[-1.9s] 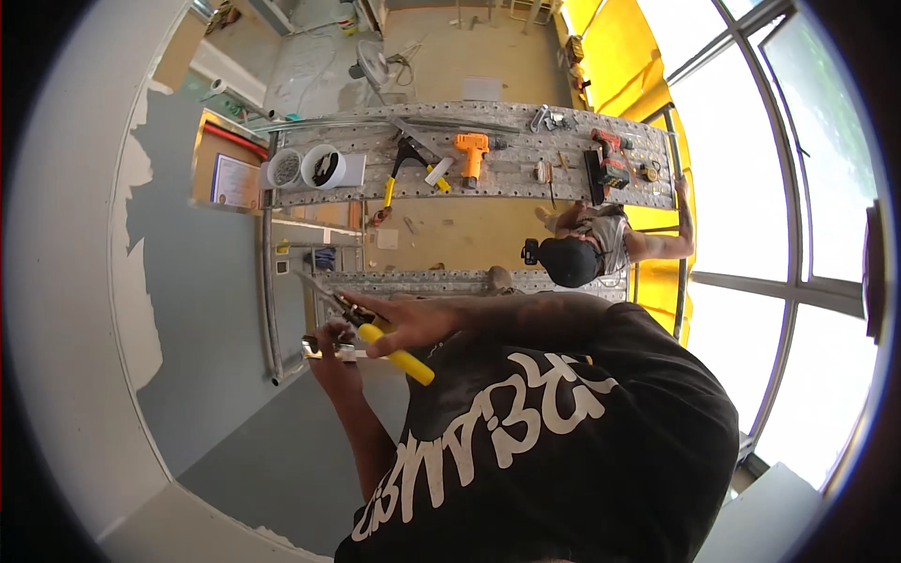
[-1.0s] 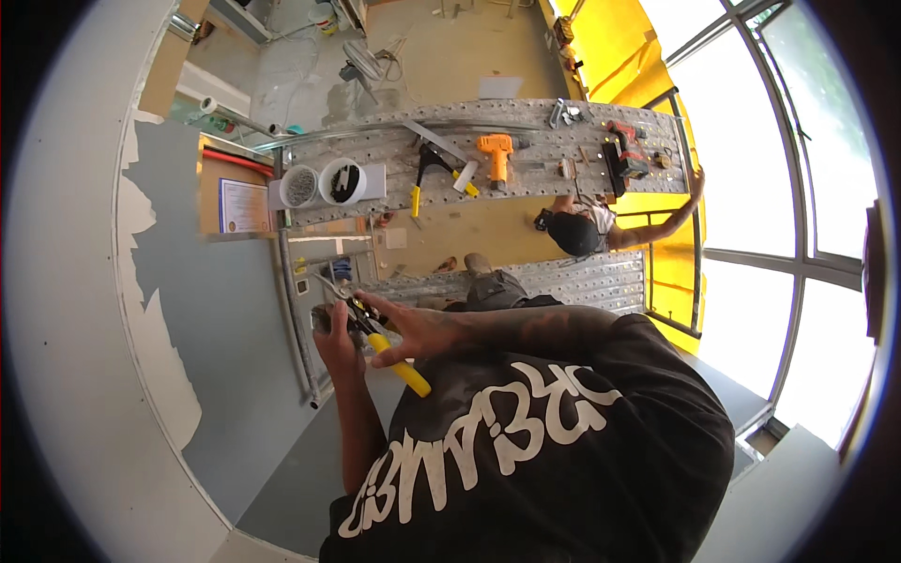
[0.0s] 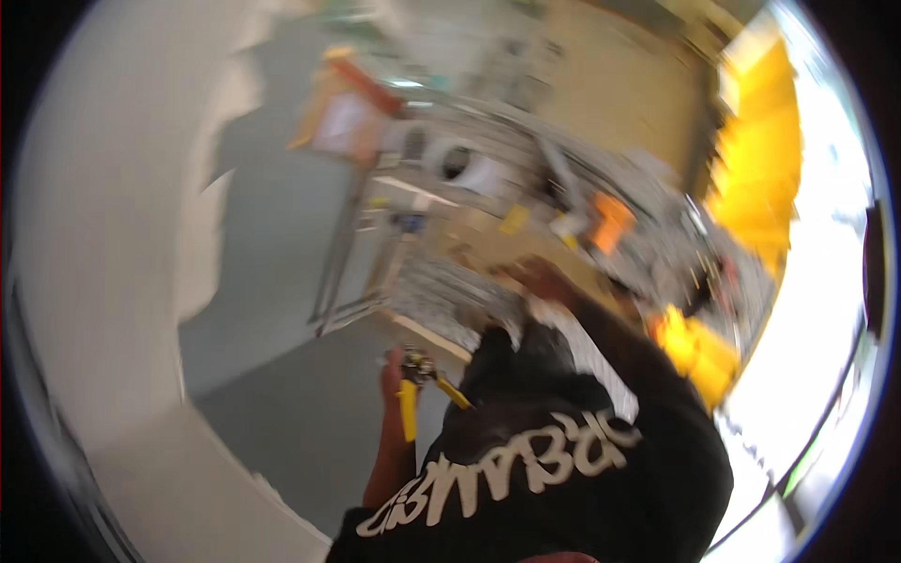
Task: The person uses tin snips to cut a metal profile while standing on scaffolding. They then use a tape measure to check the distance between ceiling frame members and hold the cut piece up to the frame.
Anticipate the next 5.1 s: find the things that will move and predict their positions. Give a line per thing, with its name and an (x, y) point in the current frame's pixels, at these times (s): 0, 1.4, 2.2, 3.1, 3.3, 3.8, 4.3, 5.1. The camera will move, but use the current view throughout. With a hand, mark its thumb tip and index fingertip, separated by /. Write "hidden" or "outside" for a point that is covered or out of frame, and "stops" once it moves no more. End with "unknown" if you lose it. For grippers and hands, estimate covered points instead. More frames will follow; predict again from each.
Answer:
yellow-handled tin snips: (420, 377) (398, 500) (365, 474) (372, 470) (375, 475) (411, 495) (504, 538) (584, 541)
short metal profile piece: (398, 362) (382, 508) (364, 491) (372, 489) (375, 493) (417, 514) (511, 551) (594, 550)
left hand: (396, 350)/(414, 350) (372, 504)/(378, 493) (351, 486)/(355, 477) (359, 485)/(363, 475) (362, 489)/(366, 479) (401, 514)/(405, 503) (497, 556)/(498, 546) (585, 558)/(582, 548)
right hand: (518, 285)/(507, 273) (381, 471)/(373, 456) (335, 443)/(335, 437) (332, 442)/(332, 438) (271, 490)/(264, 492) unknown

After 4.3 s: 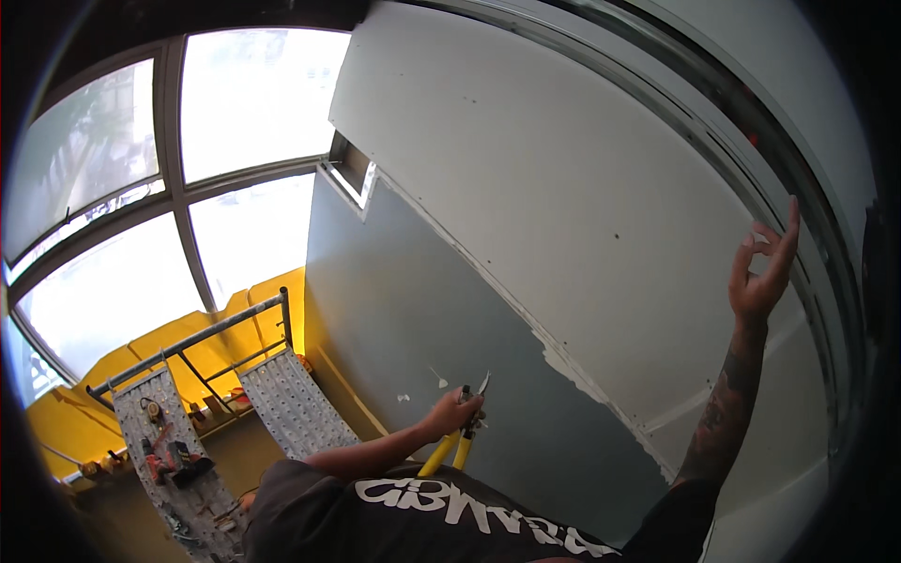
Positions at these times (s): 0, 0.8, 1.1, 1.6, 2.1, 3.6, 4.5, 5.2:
yellow-handled tin snips: (466, 422) (379, 359) (338, 352) (316, 356) (264, 321) (231, 252) (269, 450) (234, 476)
short metal profile piece: (465, 396) (373, 332) (326, 325) (288, 340) (246, 317) (190, 304) (307, 556) (267, 555)
left hand: (482, 400)/(475, 409) (387, 329)/(386, 343) (340, 319)/(341, 332) (295, 328)/(301, 335) (251, 302)/(249, 320) (174, 299)/(178, 302) outside (266, 560)/outside
right hand: (756, 239)/(801, 223) (520, 136)/(559, 101) (442, 172)/(478, 140) (344, 357)/(325, 337) (288, 352)/(261, 309) (245, 262)/(229, 253) (285, 428)/(247, 445) (252, 453)/(213, 476)

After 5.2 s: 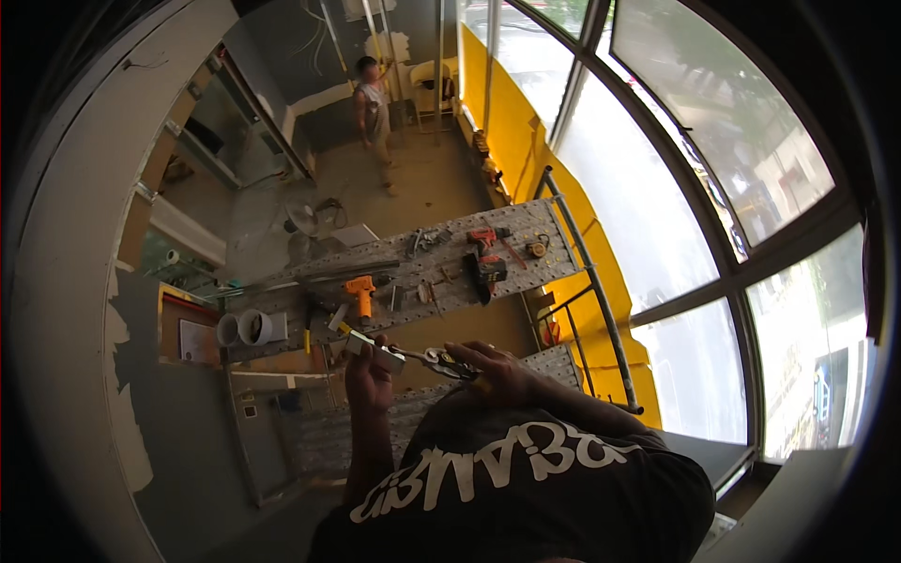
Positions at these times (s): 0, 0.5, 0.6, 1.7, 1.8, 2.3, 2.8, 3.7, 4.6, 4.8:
yellow-handled tin snips: (449, 365) (423, 345) (416, 341) (443, 336) (449, 337) (463, 347) (471, 348) (436, 336) (393, 335) (392, 334)
short metal profile piece: (372, 349) (359, 352) (354, 347) (394, 290) (399, 292) (402, 304) (394, 308) (335, 317) (287, 316) (285, 315)
left hand: (365, 347)/(363, 333) (347, 345)/(354, 339) (338, 337)/(347, 333) (393, 264)/(399, 270) (400, 265)/(406, 273) (391, 284)/(403, 283) (381, 297)/(385, 284) (322, 319)/(327, 290) (273, 319)/(279, 289) (271, 316)/(279, 286)
right hand: (470, 389)/(451, 344) (450, 370)/(425, 324) (440, 366)/(416, 320) (449, 372)/(459, 328) (455, 375)/(467, 328) (469, 384)/(476, 338) (488, 379)/(482, 331) (466, 363)/(437, 319) (419, 364)/(390, 322) (416, 367)/(392, 329)

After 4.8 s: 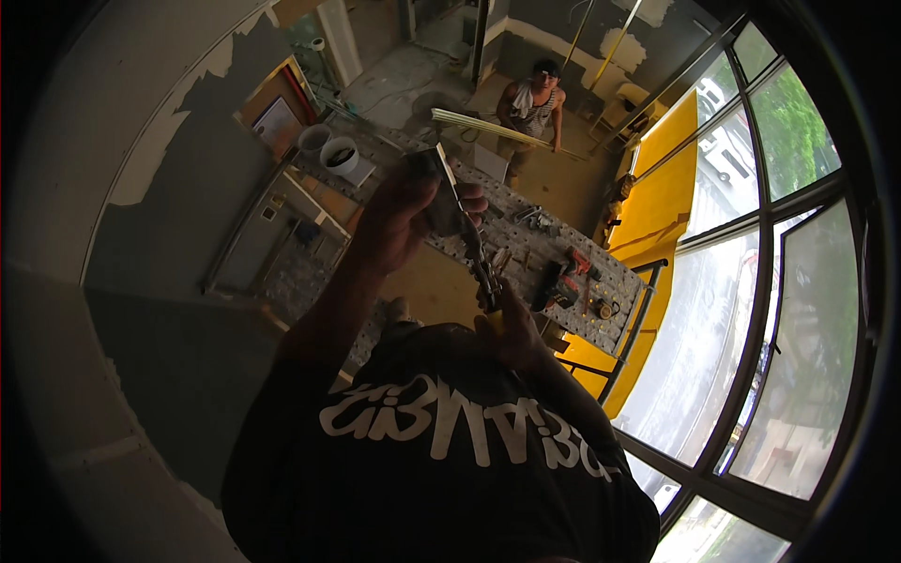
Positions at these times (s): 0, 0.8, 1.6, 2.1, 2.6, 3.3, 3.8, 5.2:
yellow-handled tin snips: (486, 281) (490, 283) (494, 289) (487, 292) (497, 285) (504, 330) (519, 325) (530, 307)
short metal profile piece: (438, 190) (449, 198) (464, 204) (462, 217) (445, 215) (377, 248) (425, 212) (516, 219)
left hand: (429, 179)/(452, 160) (443, 186)/(467, 175) (458, 195)/(477, 175) (450, 202)/(475, 187) (437, 206)/(449, 187) (372, 238)/(377, 220) (403, 207)/(419, 191) (505, 198)/(517, 199)
right hand: (479, 325)/(489, 277) (485, 319)/(488, 281) (487, 324)/(492, 291) (484, 324)/(490, 304) (491, 328)/(508, 288) (515, 350)/(516, 320) (524, 363)/(534, 320) (523, 348)/(537, 300)

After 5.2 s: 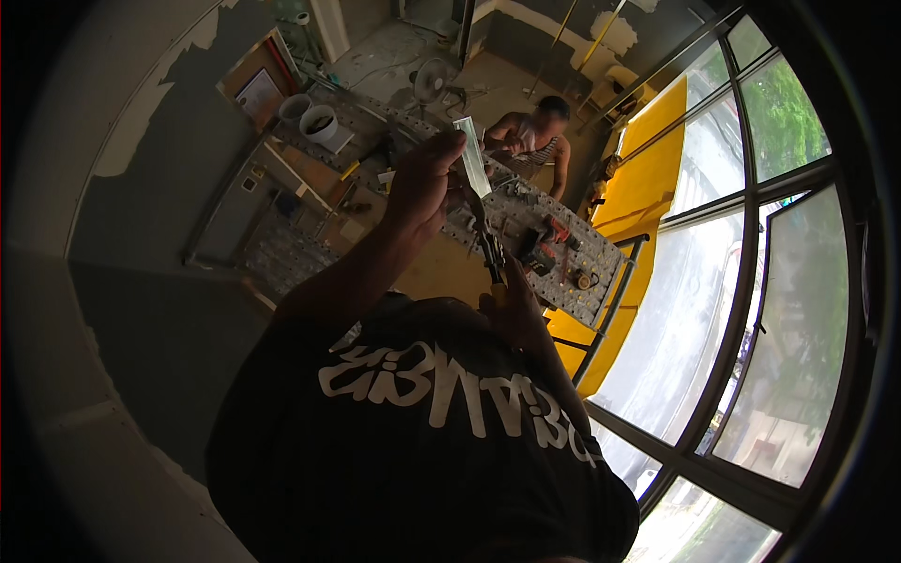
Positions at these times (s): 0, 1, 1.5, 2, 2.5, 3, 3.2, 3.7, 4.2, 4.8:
yellow-handled tin snips: (493, 256) (489, 251) (485, 251) (450, 282) (463, 282) (453, 339) (463, 358) (466, 363) (454, 362) (472, 360)
short metal profile piece: (472, 158) (479, 154) (469, 157) (365, 225) (314, 295) (385, 218) (396, 216) (432, 194) (407, 267) (397, 262)
left hand: (458, 133)/(475, 140) (469, 136)/(480, 137) (461, 141)/(472, 142) (375, 234)/(365, 231) (316, 289)/(317, 288) (394, 222)/(388, 226) (405, 218)/(399, 226) (435, 203)/(428, 202) (413, 275)/(408, 279) (406, 271)/(398, 275)
right hand: (486, 299)/(501, 249) (481, 288)/(489, 260) (476, 286)/(486, 257) (454, 311)/(460, 290) (462, 305)/(475, 287) (452, 360)/(465, 351) (462, 380)/(475, 371) (462, 380)/(476, 373) (454, 378)/(468, 371) (467, 377)/(482, 367)

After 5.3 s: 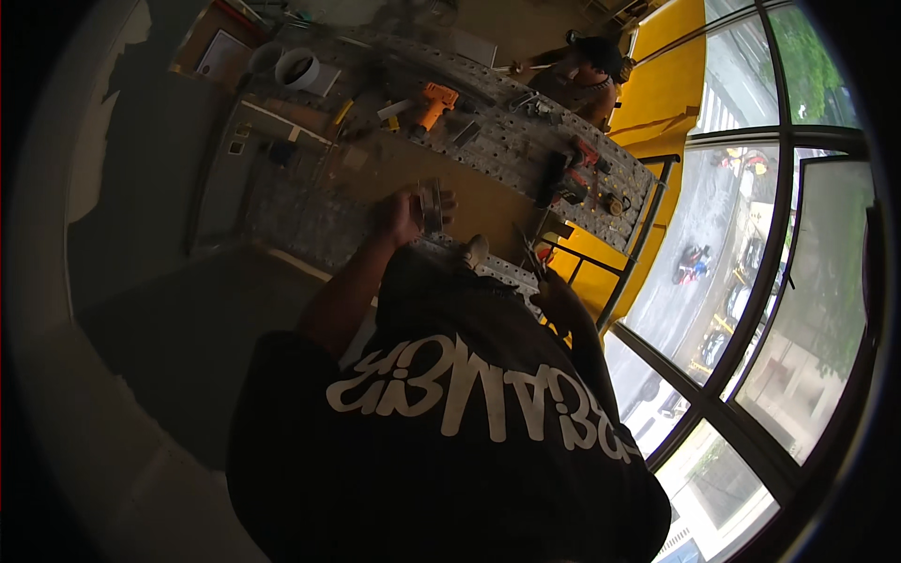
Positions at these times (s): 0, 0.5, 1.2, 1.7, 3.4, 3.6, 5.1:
yellow-handled tin snips: (538, 267) (506, 235) (504, 218) (516, 216) (502, 198) (506, 211) (513, 293)
short metal profile piece: (431, 205) (436, 167) (450, 152) (448, 147) (473, 167) (453, 160) (473, 140)
left hand: (425, 192)/(441, 184) (430, 160)/(437, 145) (445, 145)/(451, 127) (443, 141)/(443, 124) (455, 147)/(467, 140) (447, 158)/(452, 158) (479, 155)/(473, 150)
right hand: (533, 300)/(539, 280) (498, 269)/(513, 231) (495, 253)/(510, 217) (502, 245)/(516, 224) (482, 231)/(496, 205) (490, 242)/(502, 220) (501, 316)/(511, 301)

